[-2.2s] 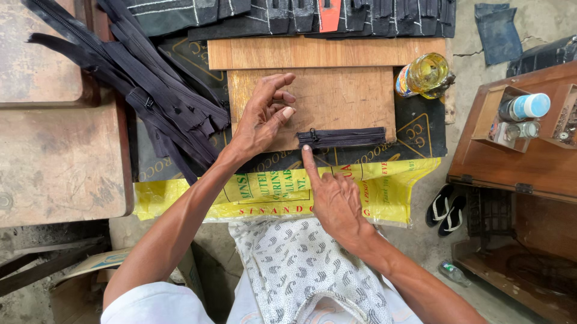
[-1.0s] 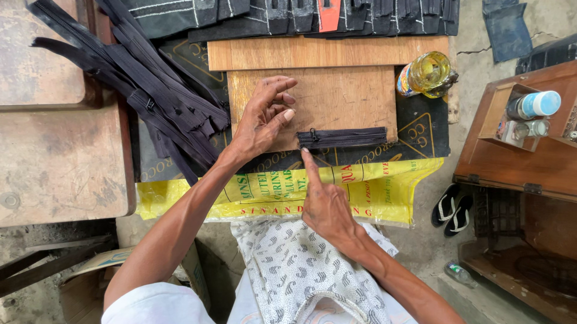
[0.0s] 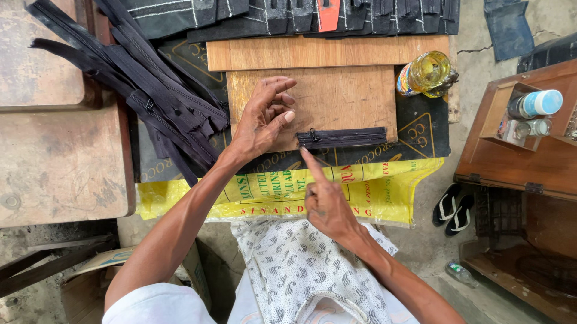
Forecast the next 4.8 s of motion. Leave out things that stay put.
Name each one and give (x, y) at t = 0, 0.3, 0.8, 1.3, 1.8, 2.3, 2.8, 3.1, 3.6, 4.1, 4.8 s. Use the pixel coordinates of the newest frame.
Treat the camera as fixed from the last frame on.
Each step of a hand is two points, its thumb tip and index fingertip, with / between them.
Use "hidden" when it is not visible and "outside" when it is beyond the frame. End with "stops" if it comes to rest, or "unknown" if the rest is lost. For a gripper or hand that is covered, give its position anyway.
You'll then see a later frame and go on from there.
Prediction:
left hand: (292, 117)/(296, 83) (293, 117)/(297, 84) (292, 118)/(296, 85) (291, 119)/(296, 85) (311, 136)/(322, 130) (313, 142)/(325, 136) (311, 141)/(321, 137) (294, 127)/(311, 121) (293, 126)/(310, 116) (297, 126)/(307, 117) (296, 128)/(305, 117)
right hand: (315, 204)/(309, 149) (320, 201)/(322, 148) (325, 194)/(321, 148) (318, 194)/(308, 144) (383, 171)/(379, 133) (395, 181)/(389, 135) (400, 185)/(393, 139) (377, 188)/(372, 139) (366, 188)/(361, 144) (335, 190)/(323, 146) (314, 194)/(307, 144)

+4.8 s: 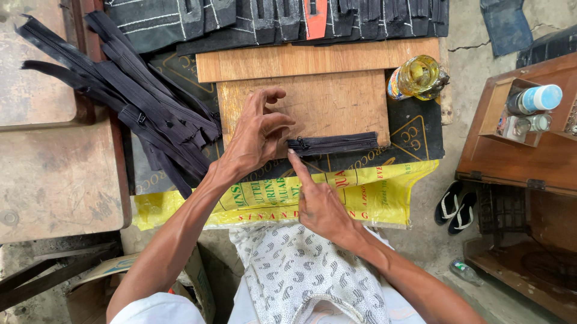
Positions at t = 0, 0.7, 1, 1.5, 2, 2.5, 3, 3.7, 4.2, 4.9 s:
short black zipper: (332, 144) (332, 144) (333, 145) (332, 147) (333, 141) (333, 97) outside outside outside outside
left hand: (283, 135)/(291, 123) (281, 148)/(288, 142) (281, 148)/(286, 143) (284, 152)/(283, 145) (291, 149)/(285, 132) (264, 95)/(265, 76) (268, 96)/(265, 75) (269, 95)/(265, 71) (260, 95)/(258, 91) (183, 162)/(172, 150)
right hand: (304, 198)/(295, 149) (332, 188)/(329, 143) (306, 151)/(317, 104) (306, 154)/(320, 96) (315, 140)/(294, 97) (333, 71)/(363, 18) outside outside outside (181, 107)/(156, 54)

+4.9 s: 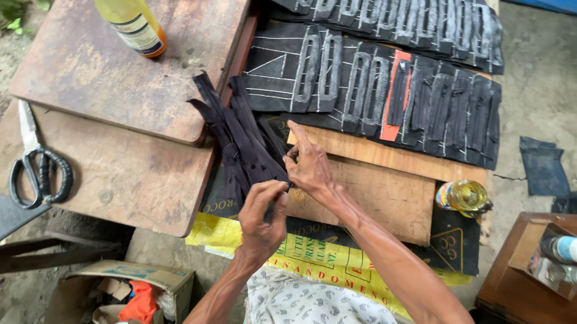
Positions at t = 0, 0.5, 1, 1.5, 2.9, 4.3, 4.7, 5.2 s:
short black zipper: (276, 153) (349, 191) (422, 223) (403, 238) stops
left hand: (283, 196)/(283, 185) (351, 178)/(360, 168) (394, 230)/(415, 211) (416, 240)/(405, 241) (394, 240)/(391, 232) (371, 233)/(372, 221) stops
right hand: (287, 156)/(290, 117) (358, 206)/(397, 170) (421, 224)/(467, 198) (454, 252)/(493, 239) (439, 271)/(459, 250) (387, 243)/(447, 234) (393, 245)/(445, 235) (395, 265)/(401, 240)

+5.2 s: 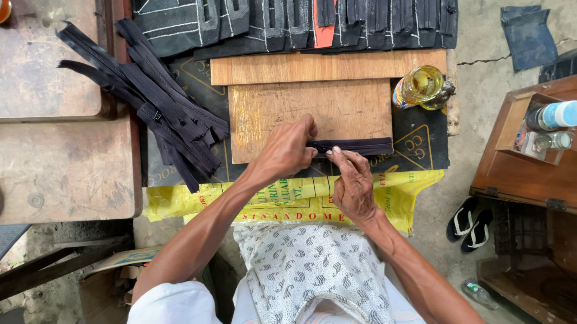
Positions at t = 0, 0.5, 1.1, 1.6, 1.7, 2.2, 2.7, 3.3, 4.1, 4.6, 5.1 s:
left hand: (314, 150)/(311, 132) (306, 153)/(306, 138) (310, 154)/(297, 138) (305, 144)/(300, 131) (304, 145)/(303, 130) (305, 153)/(321, 137) (294, 152)/(336, 143) (290, 152)/(331, 145) (292, 150)/(330, 143) (303, 149)/(331, 117) (301, 150)/(328, 113)
right hand: (345, 173)/(338, 146) (342, 174)/(333, 151) (337, 177)/(327, 153) (339, 175)/(331, 147) (339, 174)/(331, 146) (342, 174)/(338, 142) (389, 168)/(397, 142) (443, 111)/(421, 86) (449, 116)/(430, 99) (384, 190)/(398, 148) (374, 202)/(389, 149)

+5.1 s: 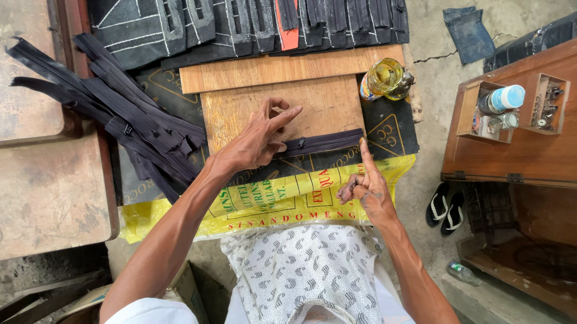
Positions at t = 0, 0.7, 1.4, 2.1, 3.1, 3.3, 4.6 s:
right hand: (355, 193)/(363, 141) (323, 199)/(317, 149) (321, 202)/(317, 151) (310, 199)/(293, 155) (309, 198)/(288, 168) (318, 186)/(296, 152) (307, 199)/(286, 151)

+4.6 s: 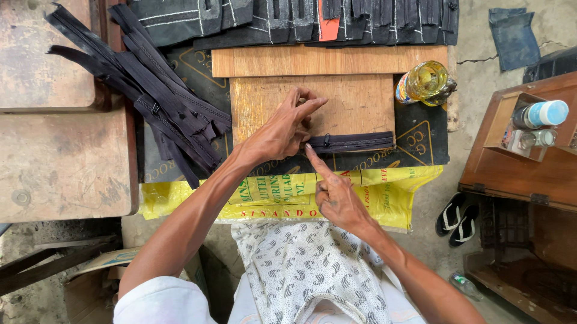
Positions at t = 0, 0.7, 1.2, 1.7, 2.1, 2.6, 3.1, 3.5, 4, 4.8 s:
left hand: (300, 137)/(326, 102) (296, 138)/(326, 103) (298, 135)/(328, 102) (292, 133)/(323, 102) (292, 137)/(322, 104) (288, 138)/(325, 104) (292, 137)/(322, 109) (302, 140)/(312, 138) (298, 146)/(301, 143) (305, 140)/(309, 141)
right hand: (327, 196)/(311, 145) (345, 200)/(343, 149) (398, 156)/(388, 132) (460, 95)/(440, 94) (402, 157)/(391, 140) (404, 163)/(393, 140) (392, 171)/(382, 148) (353, 177)/(338, 149) (347, 180)/(332, 151) (322, 199)/(313, 147)

